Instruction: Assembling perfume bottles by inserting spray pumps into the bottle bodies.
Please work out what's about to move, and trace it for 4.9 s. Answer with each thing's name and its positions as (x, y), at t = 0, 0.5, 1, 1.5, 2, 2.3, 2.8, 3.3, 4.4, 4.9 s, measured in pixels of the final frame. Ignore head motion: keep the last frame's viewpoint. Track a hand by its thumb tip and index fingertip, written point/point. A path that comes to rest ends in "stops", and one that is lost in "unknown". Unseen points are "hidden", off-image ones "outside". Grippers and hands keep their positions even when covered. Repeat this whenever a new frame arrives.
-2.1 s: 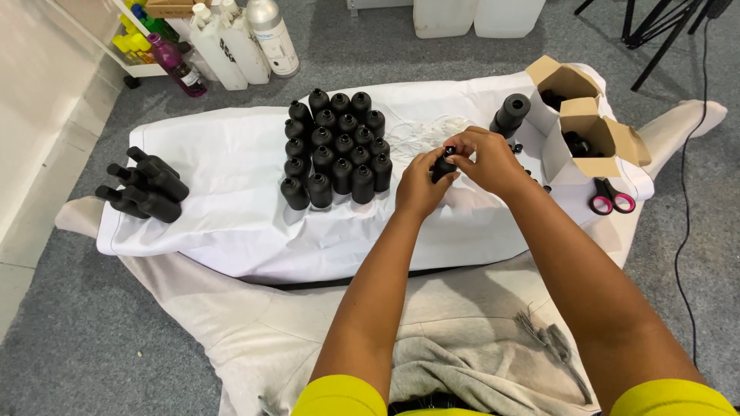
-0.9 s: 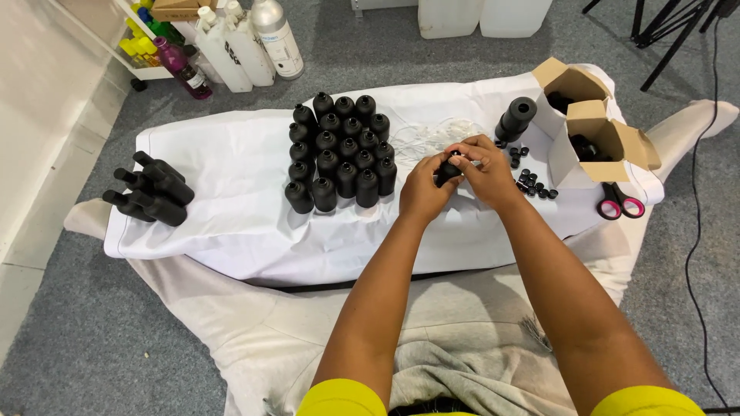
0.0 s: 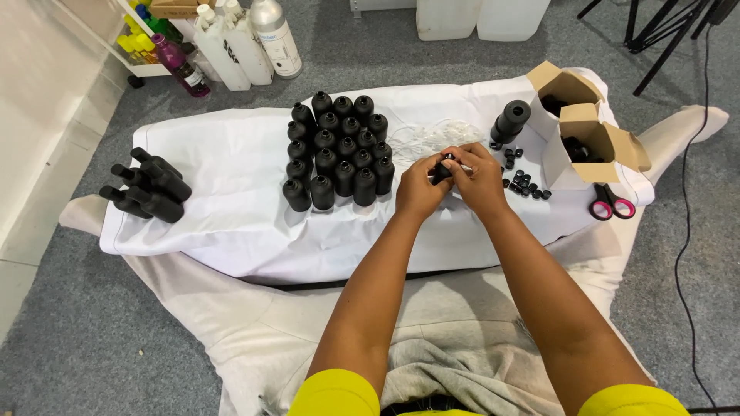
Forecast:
black cylindrical pressing tool: (510, 121) (510, 121) (510, 121) (510, 121) (510, 121) (510, 121) (510, 121) (510, 119) (471, 109) (455, 120)
left hand: (455, 178)/(446, 158) (452, 180)/(445, 156) (460, 178)/(447, 154) (452, 172)/(446, 156) (460, 177)/(450, 172) (455, 178)/(450, 174) (458, 176)/(452, 170) (461, 174)/(454, 167) stops
right hand: (444, 160)/(444, 149) (445, 162)/(444, 154) (468, 143)/(456, 137) (460, 134)/(447, 135) (452, 137)/(439, 147) (450, 141)/(439, 152) (444, 140)/(434, 151) (521, 127)/(512, 98) (496, 64)/(489, 72) (460, 77)/(465, 82)

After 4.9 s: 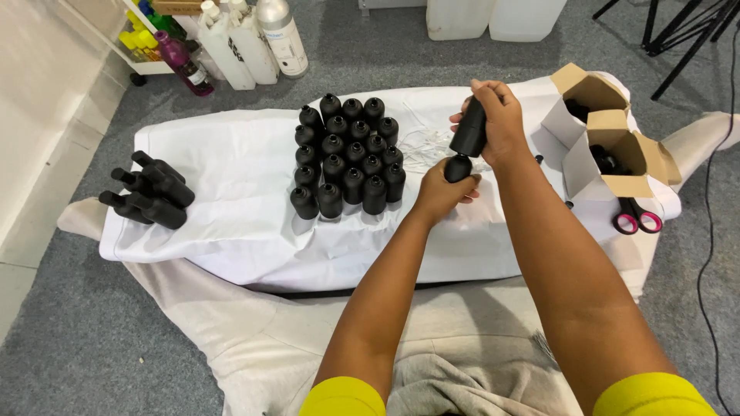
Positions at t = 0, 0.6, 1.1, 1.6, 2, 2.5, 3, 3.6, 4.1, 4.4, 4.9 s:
black cylindrical pressing tool: (471, 128) (473, 119) (474, 123) (477, 126) (479, 127) (484, 132) (530, 90) (481, 127) (477, 126) stops
right hand: (477, 82)/(482, 88) (459, 92)/(473, 87) (467, 98)/(476, 93) (471, 101)/(481, 94) (474, 103)/(485, 95) (477, 105)/(492, 101) (537, 58)/(544, 57) (472, 100)/(486, 95) (470, 106)/(482, 98) stops

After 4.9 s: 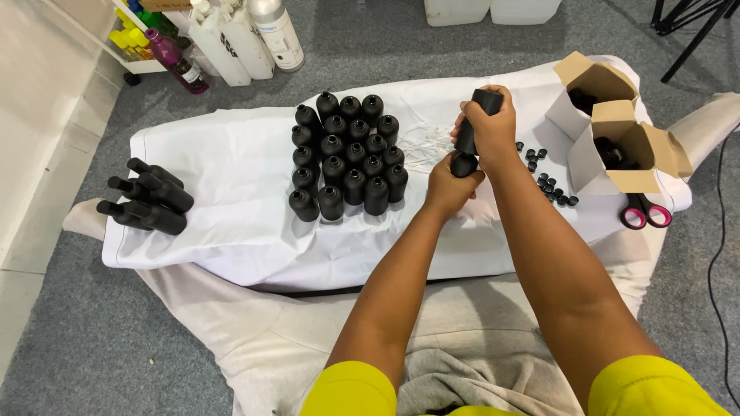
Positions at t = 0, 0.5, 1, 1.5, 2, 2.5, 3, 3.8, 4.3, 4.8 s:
black cylindrical pressing tool: (475, 121) (478, 120) (479, 122) (479, 123) (487, 124) (536, 63) (521, 97) (523, 109) (529, 111) (534, 117)
left hand: (481, 178)/(476, 172) (481, 179)/(475, 170) (481, 180)/(474, 166) (480, 180)/(472, 163) (483, 179)/(476, 165) (482, 177)/(478, 160) (482, 177)/(479, 161) (485, 176)/(477, 162) (480, 162)/(461, 144) (481, 188)/(476, 154)
right hand: (468, 102)/(481, 92) (471, 104)/(484, 91) (472, 106)/(485, 94) (473, 106)/(486, 94) (481, 102)/(497, 93) (526, 45)/(552, 25) (509, 98)/(534, 69) (517, 109)/(547, 79) (528, 108)/(549, 81) (533, 134)/(542, 120)

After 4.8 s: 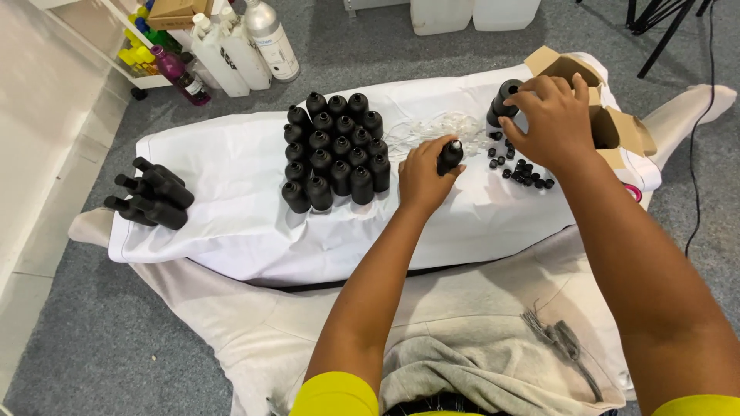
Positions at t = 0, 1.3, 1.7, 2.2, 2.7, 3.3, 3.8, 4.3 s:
small black collar ring: hidden (476, 155) (465, 142) (452, 141) (449, 144) (447, 147) stops
left hand: (461, 171)/(455, 139) (459, 178)/(440, 151) (461, 173)/(450, 140) (456, 176)/(449, 149) stops
right hand: (505, 118)/(512, 105) (494, 157)/(491, 151) (465, 138)/(459, 132) (452, 136)/(454, 134) (448, 139)/(452, 141) (449, 146)/(449, 140) (452, 145)/(449, 141) (444, 143)/(455, 138)

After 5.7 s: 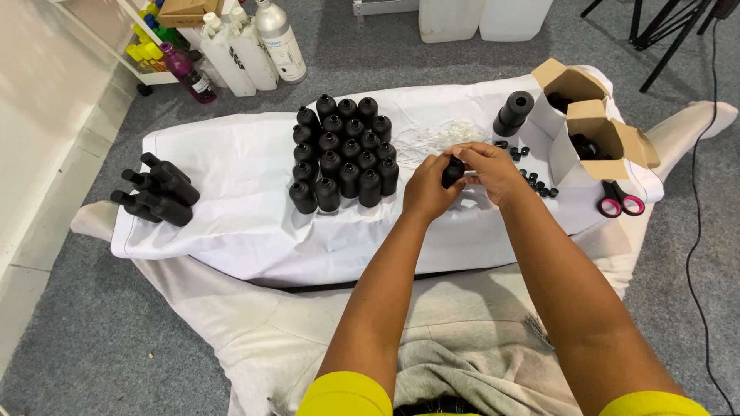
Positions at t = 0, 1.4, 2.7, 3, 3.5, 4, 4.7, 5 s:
small black collar ring: (454, 159) (453, 158) (453, 155) (458, 141) (455, 151) stops
right hand: (453, 151)/(449, 149) (452, 152)/(448, 149) (455, 154)/(457, 150) (463, 142)/(461, 137) (461, 149)/(452, 142) stops

